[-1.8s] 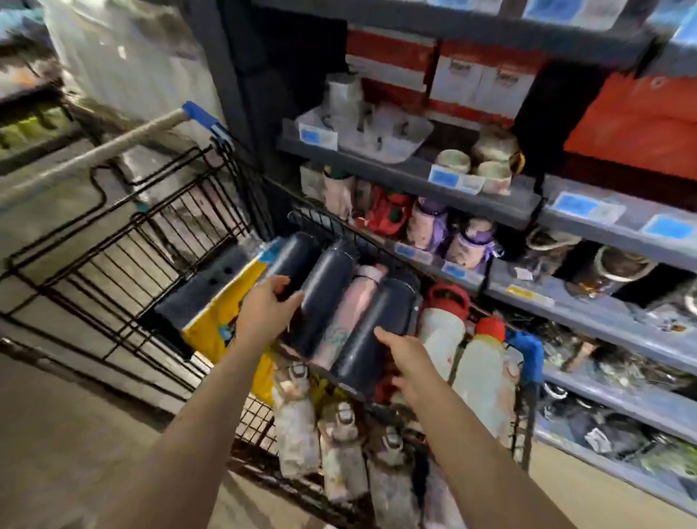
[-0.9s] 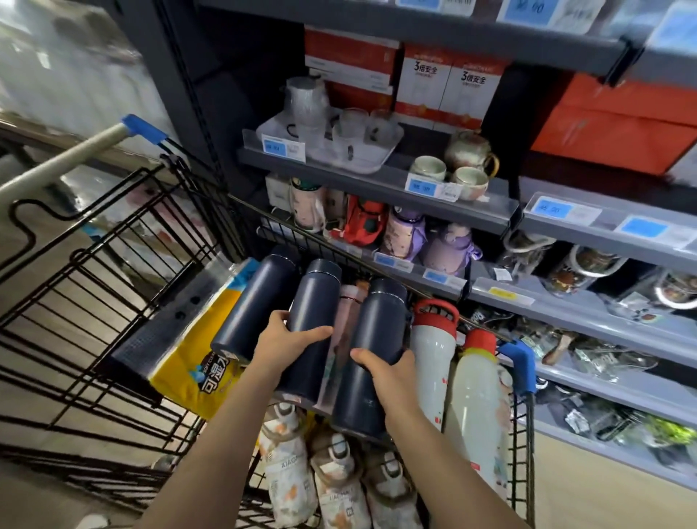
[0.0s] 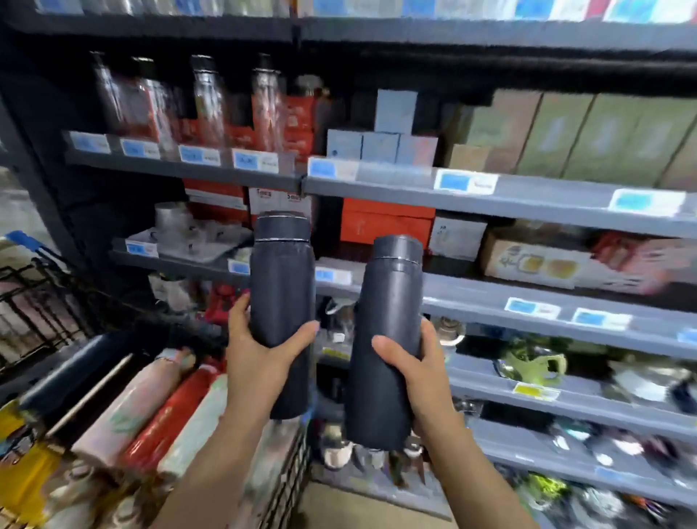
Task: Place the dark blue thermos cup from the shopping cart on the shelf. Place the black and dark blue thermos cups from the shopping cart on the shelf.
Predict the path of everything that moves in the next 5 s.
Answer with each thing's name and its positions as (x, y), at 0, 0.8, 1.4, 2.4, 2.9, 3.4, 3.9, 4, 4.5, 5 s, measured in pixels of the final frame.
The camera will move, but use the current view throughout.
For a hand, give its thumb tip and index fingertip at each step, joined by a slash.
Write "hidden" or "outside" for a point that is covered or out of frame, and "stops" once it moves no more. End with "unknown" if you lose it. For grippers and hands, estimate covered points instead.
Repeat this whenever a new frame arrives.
dark blue thermos: (282, 314) outside outside outside outside outside outside outside hidden hidden
dark blue thermos: (386, 341) outside outside outside outside outside outside outside hidden hidden
left hand: (314, 325)/(260, 291) outside outside outside outside outside outside outside (350, 369)/(342, 372) (113, 526)/(113, 528)
right hand: (371, 345)/(391, 313) outside outside outside outside outside outside outside (361, 340)/(369, 343) (183, 481)/(186, 480)

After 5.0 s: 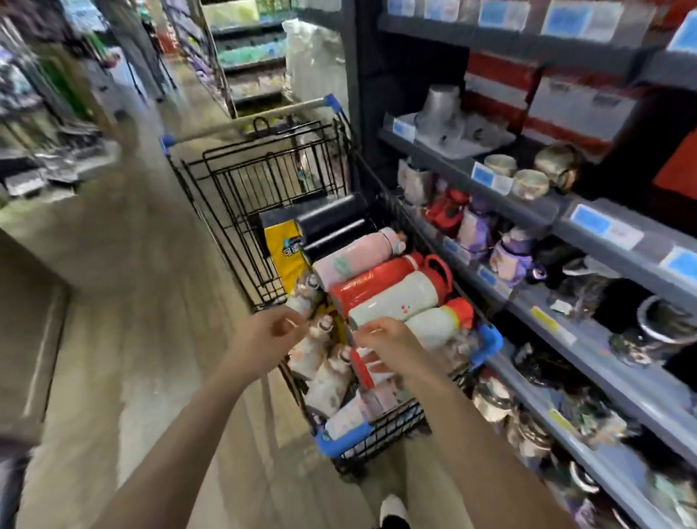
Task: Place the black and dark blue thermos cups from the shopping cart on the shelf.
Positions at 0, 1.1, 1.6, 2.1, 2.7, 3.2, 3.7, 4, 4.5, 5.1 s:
dark blue thermos: (330, 217) (330, 217) (330, 217) (336, 212) (352, 235) (353, 249) (344, 244) (329, 233) (372, 465) hidden
black thermos with strap: (338, 240) (338, 240) (338, 240) (338, 240) (339, 237) (345, 239) (323, 203) (296, 203) (329, 299) hidden
left hand: (305, 327)/(305, 329) (269, 228)/(265, 223) (282, 196)/(282, 192) (298, 199)/(302, 199) (341, 227)/(342, 215) (347, 242)/(343, 227) (321, 205)/(327, 194) (294, 213)/(303, 187) (323, 359)/(352, 260) unknown
right hand: (353, 332)/(355, 333) (314, 240)/(327, 248) (316, 203)/(346, 222) (320, 203)/(354, 212) (334, 226)/(367, 235) (338, 241)/(370, 246) (328, 236)/(361, 246) (312, 231)/(352, 229) (335, 418)/(445, 487) unknown

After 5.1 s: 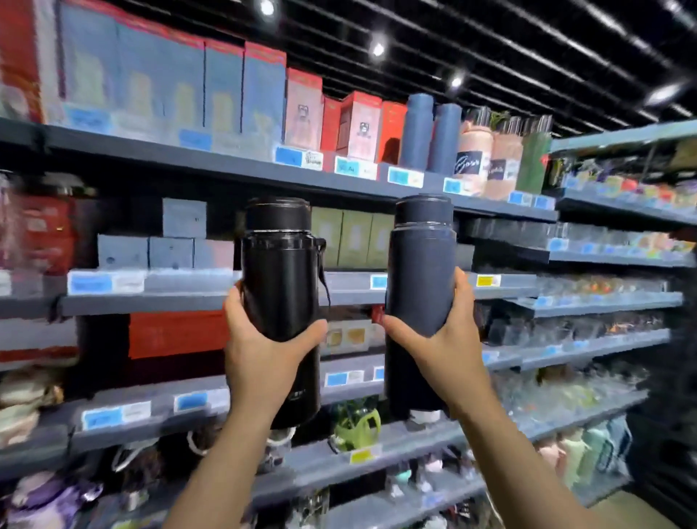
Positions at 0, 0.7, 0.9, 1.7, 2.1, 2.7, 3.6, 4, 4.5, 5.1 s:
dark blue thermos: (420, 308) (440, 116) (429, 90) (393, 130) (395, 131) (401, 134) stops
black thermos with strap: (281, 311) (327, 174) (354, 152) (375, 165) (365, 168) (370, 156) (441, 87) (382, 90) (359, 120) (359, 120)
left hand: (325, 325)/(255, 279) (353, 189)/(305, 147) (376, 162)/(337, 121) (392, 173)/(363, 138) (385, 177)/(352, 139) (392, 171)/(360, 128) (367, 170)/(366, 139) (329, 186)/(317, 165) (326, 197)/(316, 169) (327, 191)/(316, 168)
right hand: (381, 317)/(439, 261) (424, 118)/(449, 105) (414, 93)/(443, 77) (379, 136)/(403, 124) (380, 138)/(410, 125) (417, 154)/(418, 137) (418, 90)/(439, 84) (363, 90)/(386, 88) (342, 120)/(370, 118) (342, 128)/(379, 106)

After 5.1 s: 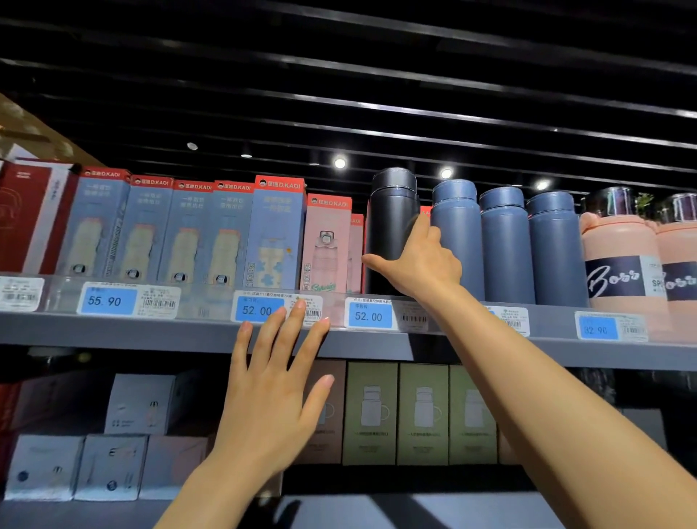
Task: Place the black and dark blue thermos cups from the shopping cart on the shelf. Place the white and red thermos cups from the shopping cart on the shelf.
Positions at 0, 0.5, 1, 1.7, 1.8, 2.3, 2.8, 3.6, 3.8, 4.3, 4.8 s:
left hand: (328, 365)/(316, 321) (324, 382)/(317, 322) unknown
right hand: (364, 253)/(424, 214) (383, 288)/(389, 287) unknown

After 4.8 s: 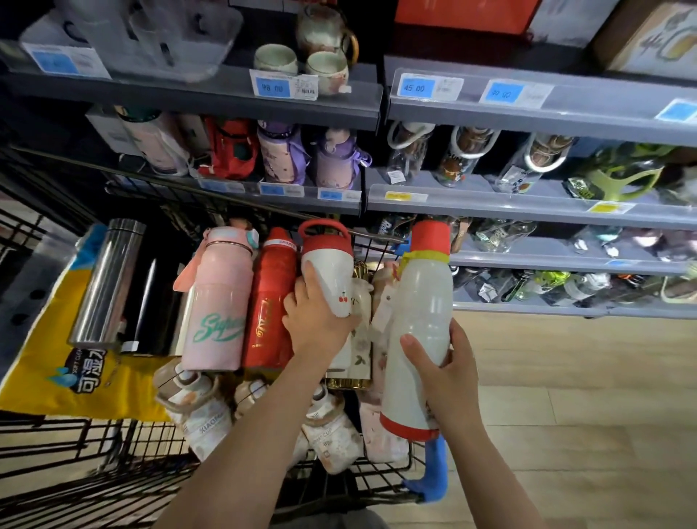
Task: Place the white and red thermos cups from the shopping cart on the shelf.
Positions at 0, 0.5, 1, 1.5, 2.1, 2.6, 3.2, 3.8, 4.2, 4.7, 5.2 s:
white thermos with red cap and yellow ring: (419, 329) (402, 348) (382, 371) outside outside hidden hidden hidden hidden hidden hidden
white cherry-print thermos with red lid: (328, 292) (213, 351) (170, 393) (612, 305) outside outside hidden hidden hidden hidden hidden
left hand: (362, 313)/(305, 259) (248, 387)/(172, 308) (223, 440)/(99, 337) (676, 365)/(597, 224) outside unknown
right hand: (403, 339)/(425, 324) (385, 359)/(413, 335) (348, 396)/(406, 338) outside outside unknown

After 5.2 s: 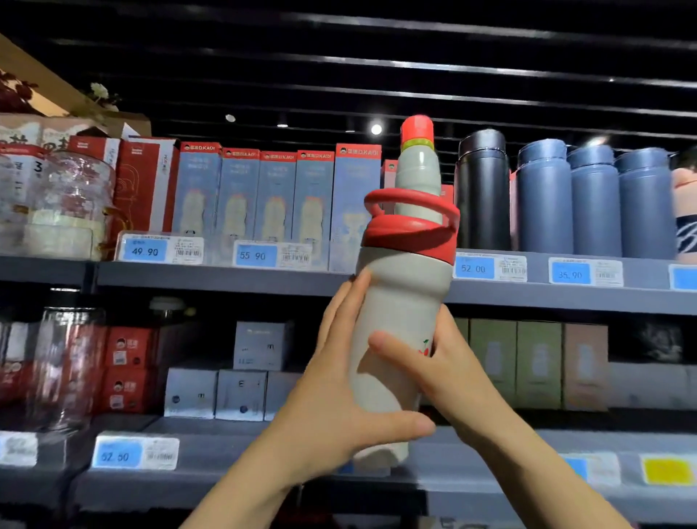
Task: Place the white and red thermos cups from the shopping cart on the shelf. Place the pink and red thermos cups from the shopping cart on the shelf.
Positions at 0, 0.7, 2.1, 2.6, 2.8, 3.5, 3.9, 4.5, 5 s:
white cherry-print thermos with red lid: (396, 336) (377, 155) (347, 198) (347, 198) (347, 198) hidden hidden hidden hidden
left hand: (436, 433)/(372, 268) (284, 322)/(262, 269) (296, 322)/(266, 266) (248, 509)/(268, 471) unknown
right hand: (366, 346)/(387, 294) (341, 147)/(390, 149) (341, 225)/(371, 183) (267, 508)/outside unknown

